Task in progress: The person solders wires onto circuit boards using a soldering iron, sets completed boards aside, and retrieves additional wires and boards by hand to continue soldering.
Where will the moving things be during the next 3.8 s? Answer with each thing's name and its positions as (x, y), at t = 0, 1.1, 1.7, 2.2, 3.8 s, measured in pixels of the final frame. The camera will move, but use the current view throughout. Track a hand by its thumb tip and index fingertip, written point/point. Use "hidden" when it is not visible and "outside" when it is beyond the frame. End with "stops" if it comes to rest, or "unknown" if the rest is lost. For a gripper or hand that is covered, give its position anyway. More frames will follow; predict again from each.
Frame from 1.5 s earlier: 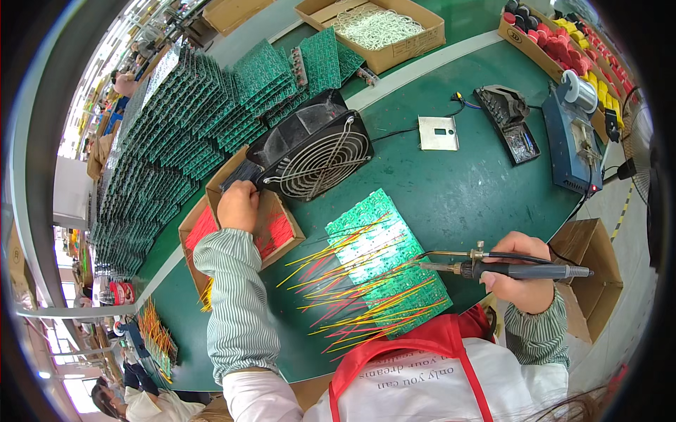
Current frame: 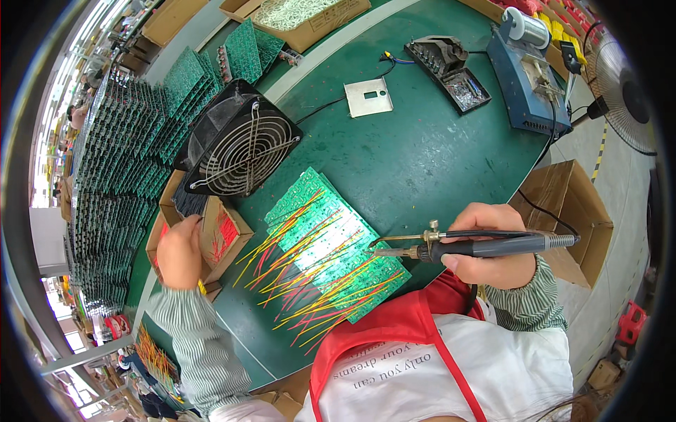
grey soldering iron with solder feeder: (475, 248) (466, 262) (481, 259) (495, 253) (478, 291)
small bunch of black wires: (193, 219) (345, 276) (350, 271) (355, 266) (302, 307)
left hand: (198, 229)/(198, 225) (354, 278)/(348, 271) (334, 278)/(332, 271) (365, 268)/(358, 261) (310, 314)/(305, 309)
right hand: (446, 261)/(452, 242) (440, 275)/(447, 259) (453, 272)/(458, 255) (464, 265)/(469, 249) (452, 302)/(457, 287)

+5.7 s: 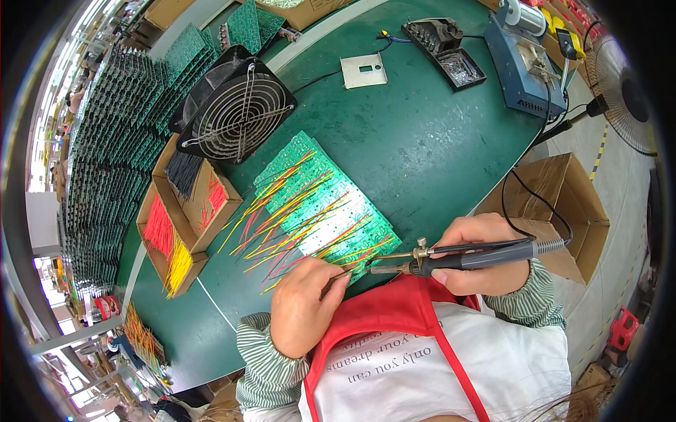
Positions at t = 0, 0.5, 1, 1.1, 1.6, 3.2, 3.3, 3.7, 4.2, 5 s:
grey soldering iron with solder feeder: (466, 260) (461, 259) (468, 258) (469, 257) (480, 252) (497, 241) (501, 241) (497, 238) (502, 233) (473, 190)
small bunch of black wires: (334, 282) (334, 280) (335, 279) (335, 279) hidden hidden (367, 256) (365, 257) (267, 218) (179, 178)
right hand: (439, 275)/(443, 258) (435, 274)/(439, 259) (440, 273)/(444, 256) (441, 276)/(445, 255) (454, 265)/(460, 249) (472, 254)/(476, 237) (475, 252)/(480, 236) (472, 251)/(477, 235) (477, 246)/(482, 228) (447, 198)/(451, 184)

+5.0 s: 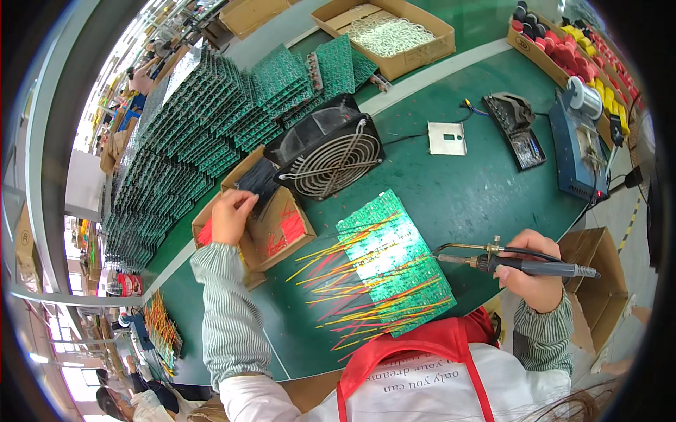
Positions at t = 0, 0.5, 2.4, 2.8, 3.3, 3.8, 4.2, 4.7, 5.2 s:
grey soldering iron with solder feeder: (522, 267) (510, 248) hidden (522, 221) (513, 237) (512, 243) (506, 235) (465, 239) (448, 253)
small bunch of short red wires: hidden (292, 219) (295, 182) (279, 191) (273, 205) (274, 193) (275, 200) (399, 283) (373, 262)
left hand: (253, 200)/(251, 195) (293, 214)/(291, 212) (301, 187)/(295, 180) (283, 193)/(280, 188) (276, 207)/(280, 204) (280, 196)/(276, 192) (278, 204)/(277, 198) (400, 288)/(403, 282) (376, 270)/(376, 263)
right hand: (501, 271)/(506, 259) (491, 252)/(499, 243) (507, 202)/(510, 189) (508, 219)/(513, 212) (492, 241)/(498, 229) (493, 245)/(499, 233) (488, 239)/(494, 227) (440, 244)/(445, 225) (420, 260)/(425, 236)

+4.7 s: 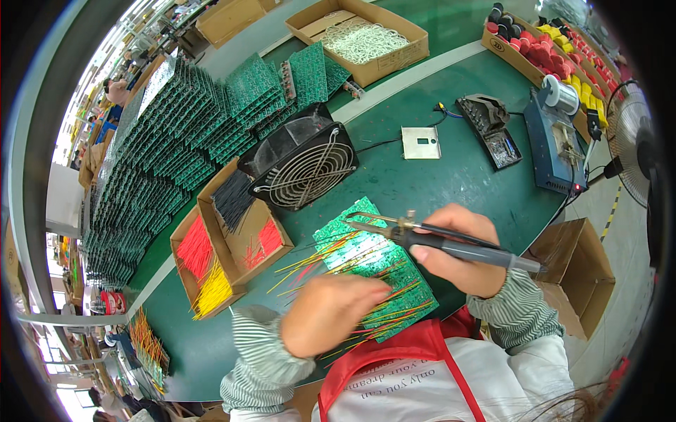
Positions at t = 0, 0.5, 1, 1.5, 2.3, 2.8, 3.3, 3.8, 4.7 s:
grey soldering iron with solder feeder: (444, 245) (427, 260) (429, 255) (432, 250) (437, 243) (439, 239) (456, 233) (456, 231) (468, 226)
small bunch of short red wires: (379, 292) (352, 273) (313, 266) (312, 267) (327, 259) (327, 257) (342, 247) (342, 246) (335, 266)
left hand: (381, 297)/(383, 291) (355, 281)/(355, 273) (325, 269)/(319, 265) (324, 267)/(318, 263) (338, 258)/(331, 253) (338, 256)/(332, 254) (353, 247)/(346, 243) (353, 246)/(345, 243) unknown
right hand: (418, 252)/(422, 232) (399, 269)/(403, 245) (402, 268)/(406, 250) unknown

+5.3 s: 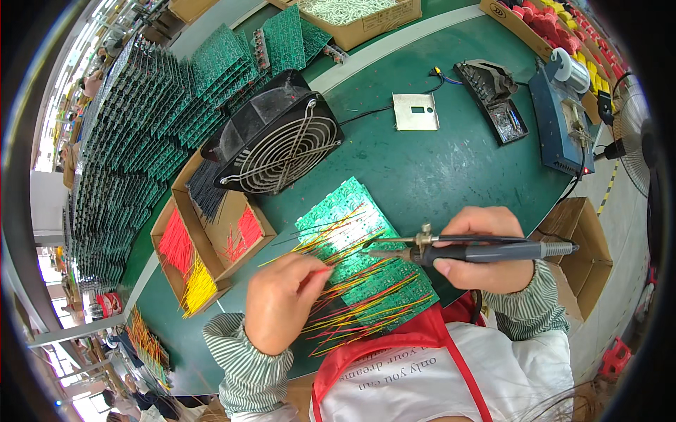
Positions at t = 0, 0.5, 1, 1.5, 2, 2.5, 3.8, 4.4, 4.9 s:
grey soldering iron with solder feeder: (469, 253) (431, 270) (447, 264) (451, 259) (465, 257) (472, 250) (494, 242) (461, 294) (446, 297)
small bunch of short red wires: (317, 274) (312, 282) (298, 280) (331, 271) (325, 268) (349, 257) (372, 242) (332, 305) (337, 301)
left hand: (325, 272)/(320, 266) (325, 281)/(320, 278) (314, 279)/(309, 274) (341, 270)/(334, 266) (333, 267)/(328, 262) (358, 258)/(351, 253) (374, 246)/(368, 242) (336, 307)/(334, 299) (343, 303)/(337, 297)
right hand: (441, 262)/(447, 244) (403, 283)/(410, 267) (419, 278)/(425, 261) (423, 272)/(430, 256) (436, 269)/(442, 252) (443, 262)/(448, 245) (464, 251)/(470, 236) (437, 305)/(442, 290) (421, 310)/(425, 295)

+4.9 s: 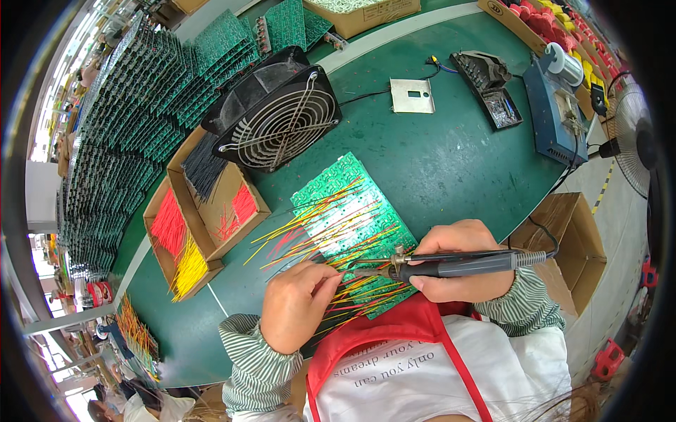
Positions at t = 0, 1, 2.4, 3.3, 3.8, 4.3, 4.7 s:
grey soldering iron with solder feeder: (445, 268) (467, 257) (469, 253) (484, 247) (502, 243) (501, 238) (513, 240)
small bunch of short red wires: (332, 277) (345, 267) (342, 266) (364, 252) (373, 246) (383, 240) (382, 241)
left hand: (338, 279)/(332, 274) (352, 267)/(346, 264) (348, 269)/(343, 264) (371, 254)/(364, 252) (367, 250)/(365, 242) (385, 243)/(379, 239) (385, 245)/(380, 241)
right hand: (419, 282)/(423, 267) (440, 269)/(446, 254) (442, 267)/(446, 251) (458, 260)/(463, 244) (475, 253)/(482, 236) (475, 248)/(481, 233) (486, 249)/(491, 230)

